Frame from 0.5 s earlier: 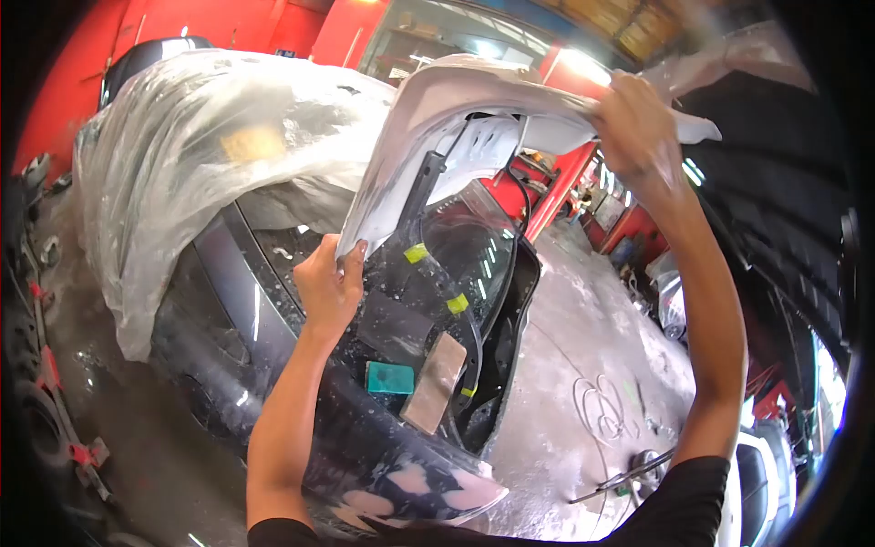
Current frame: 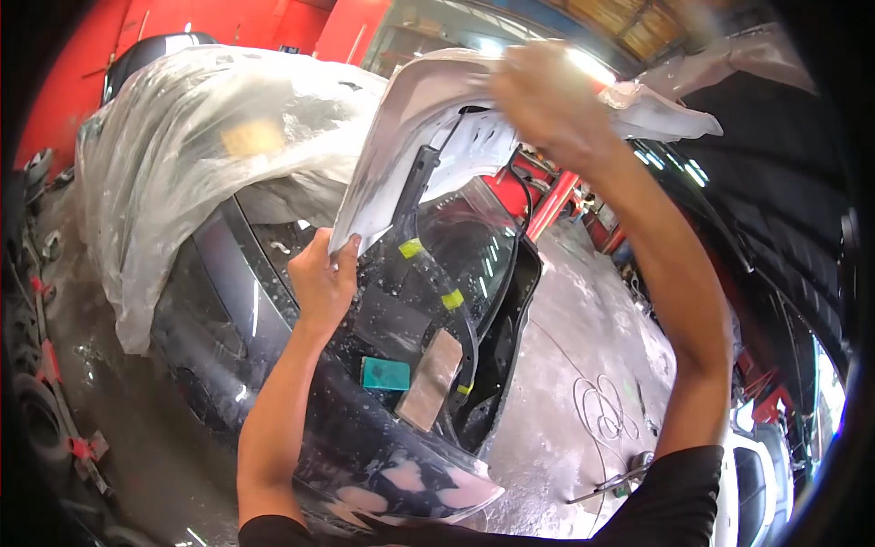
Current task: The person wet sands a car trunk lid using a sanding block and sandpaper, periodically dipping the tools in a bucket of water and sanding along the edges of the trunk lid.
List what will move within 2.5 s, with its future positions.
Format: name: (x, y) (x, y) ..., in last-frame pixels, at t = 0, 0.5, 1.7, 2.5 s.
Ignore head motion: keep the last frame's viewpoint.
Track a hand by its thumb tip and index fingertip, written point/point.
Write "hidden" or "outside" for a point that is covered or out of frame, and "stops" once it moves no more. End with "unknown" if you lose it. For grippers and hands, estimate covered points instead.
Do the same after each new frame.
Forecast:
small piece of sandpaper: (536, 66) (608, 88) (570, 72) (508, 61)
right hand: (515, 108)/(518, 96) (570, 122)/(575, 111) (530, 110)/(544, 105) (477, 109)/(472, 95)

